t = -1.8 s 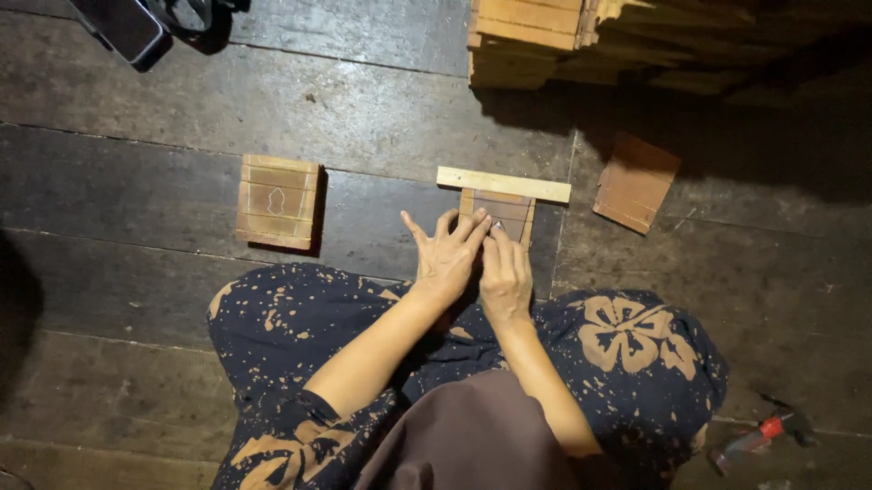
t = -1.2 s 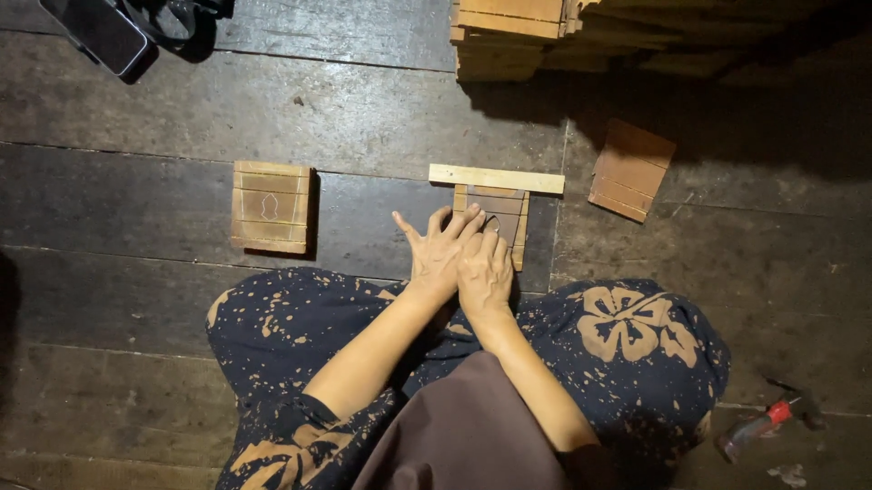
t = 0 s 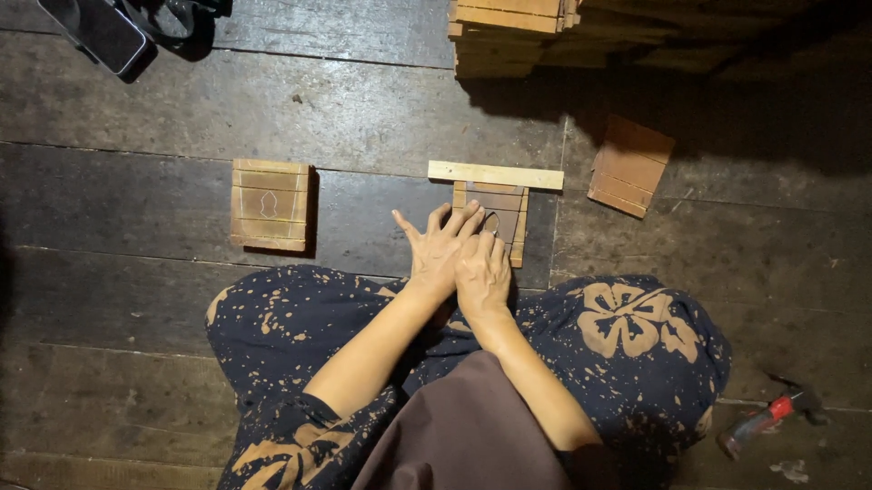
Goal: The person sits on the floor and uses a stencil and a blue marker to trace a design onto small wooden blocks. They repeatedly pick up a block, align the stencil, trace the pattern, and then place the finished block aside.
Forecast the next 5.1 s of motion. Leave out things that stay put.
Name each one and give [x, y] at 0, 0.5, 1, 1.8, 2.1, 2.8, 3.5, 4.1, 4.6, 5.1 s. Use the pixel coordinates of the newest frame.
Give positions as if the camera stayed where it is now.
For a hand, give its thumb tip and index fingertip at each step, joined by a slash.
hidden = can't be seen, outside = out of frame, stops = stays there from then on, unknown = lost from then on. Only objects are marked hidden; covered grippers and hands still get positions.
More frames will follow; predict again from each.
blue marker: hidden hidden [503, 201] [508, 282] [497, 282] [479, 269] [495, 273] hidden hidden hidden
grey-brown stencil with cutout: [490, 220] [488, 213] [482, 220] [472, 237] [471, 237] [471, 235] [472, 232] [474, 245] [558, 257] [550, 262]
grooved wooden block: [490, 225] [490, 221] [489, 225] [491, 227] [492, 225] [491, 224] [491, 225] [493, 225] [491, 226] [406, 208]
left hand: [471, 241]/[481, 212] [473, 241]/[480, 217] [475, 250]/[479, 214] [477, 249]/[481, 215] [479, 248]/[482, 217] [478, 250]/[480, 219] [479, 250]/[481, 217] [470, 243]/[480, 217] [503, 250]/[483, 204] [425, 262]/[391, 186]
right hand: [473, 244]/[478, 248] [478, 234]/[482, 234] [488, 220]/[490, 216] [498, 277]/[499, 269] [489, 277]/[487, 272] [480, 287]/[473, 279] [496, 284]/[488, 279] [490, 266]/[495, 242] [554, 265]/[566, 249] [559, 257]/[572, 243]

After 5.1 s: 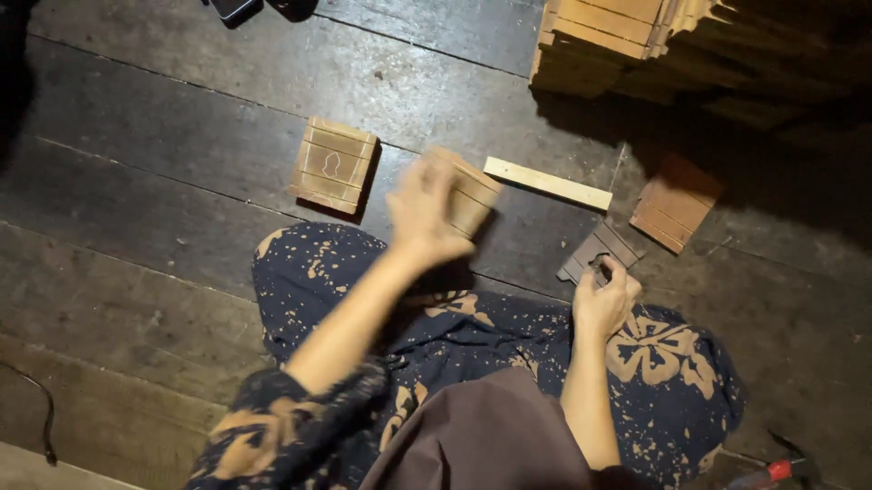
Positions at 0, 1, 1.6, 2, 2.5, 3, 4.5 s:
blue marker: hidden [643, 230] [647, 90] hidden hidden hidden hidden
grey-brown stencil with cutout: [601, 260] [603, 237] [603, 237] [603, 237] [603, 237] [603, 237] [547, 202]
grooved wooden block: [459, 195] [331, 162] stops
grooved orange wooden block: [608, 20] [608, 20] outside outside [541, 225] [539, 223] [539, 214]
left hand: [468, 246]/[456, 167] [395, 192]/[359, 141] [455, 195]/[452, 167] [454, 192]/[447, 165] [495, 228]/[502, 213] [496, 273]/[501, 218] [517, 264]/[514, 215]
right hand: [589, 274]/[605, 264] [615, 211]/[642, 198] [538, 25]/outside [601, 12]/[610, 25] [499, 262]/[554, 238] [526, 280]/[550, 254] [525, 269]/[560, 253]

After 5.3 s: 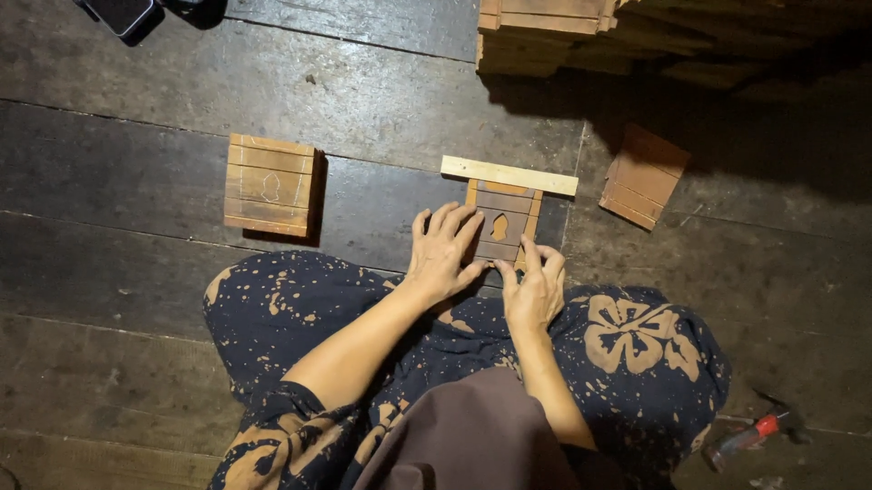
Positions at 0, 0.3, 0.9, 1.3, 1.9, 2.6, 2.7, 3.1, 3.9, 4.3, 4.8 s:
blue marker: hidden hidden [552, 231] [551, 211] [550, 264] [524, 304] [520, 293] hidden hidden hidden hidden
grey-brown stencil with cutout: [500, 227] [492, 236] [497, 225] [503, 191] [520, 231] [507, 228] [511, 233] [527, 226] [522, 188] [524, 193] [514, 211]
grooved orange wooden block: [500, 225] [500, 225] [499, 226] [499, 223] [501, 227] [501, 224] [501, 225] [514, 229] [520, 227] [520, 231] [504, 229]
left hand: [483, 265]/[481, 217] [484, 265]/[481, 216] [491, 262]/[488, 217] [493, 261]/[489, 213] [493, 262]/[489, 214] [493, 260]/[489, 213] [494, 258]/[489, 213] [494, 191]/[496, 193] [493, 197]/[517, 114] [504, 183]/[533, 102] [499, 179]/[539, 100]
right hand: [498, 265]/[524, 242] [512, 260]/[530, 242] [545, 223]/[552, 218] [543, 204]/[547, 198] [540, 254]/[539, 250] [505, 294]/[502, 292] [509, 295]/[509, 283] [476, 275]/[477, 265] [479, 220]/[474, 223] [482, 237]/[477, 226] [477, 266]/[470, 272]

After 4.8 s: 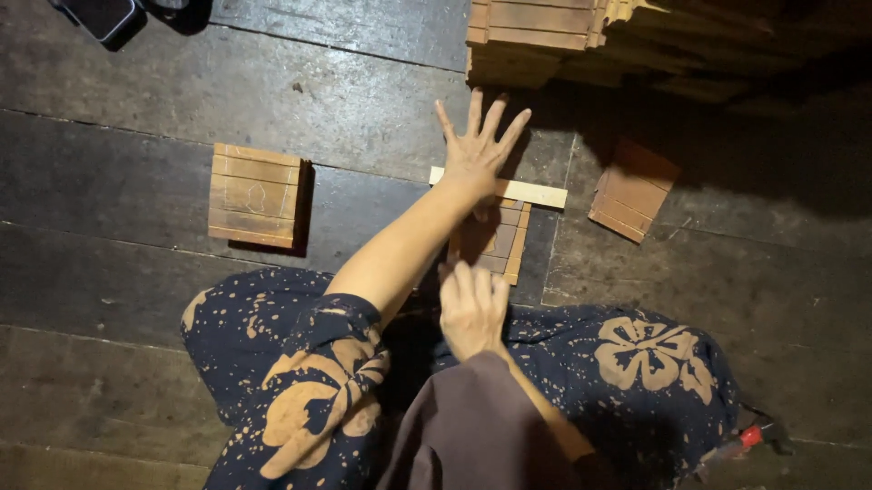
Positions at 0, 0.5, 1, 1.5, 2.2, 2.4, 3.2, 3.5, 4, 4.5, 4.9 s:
blue marker: hidden hidden [543, 260] [520, 218] [495, 201] [496, 200] [511, 194] [524, 192] [510, 246] [495, 306] [475, 284]
left hand: [488, 188]/[528, 111] [477, 196]/[522, 116] [486, 216]/[488, 215] [471, 266]/[490, 221] [472, 262]/[489, 224] [473, 258]/[490, 224] [475, 256]/[491, 222] [473, 255]/[491, 222] [473, 258]/[491, 222] [476, 229]/[490, 223] [475, 232]/[491, 223]
right hand: [462, 279]/[456, 285] [458, 272]/[455, 274] [536, 254]/[535, 249] [511, 212]/[517, 204] [486, 197]/[485, 192] [485, 199]/[485, 194] [503, 200]/[501, 194] [515, 200]/[514, 194] [522, 204]/[517, 202] [489, 301]/[488, 293] [474, 296]/[470, 286]

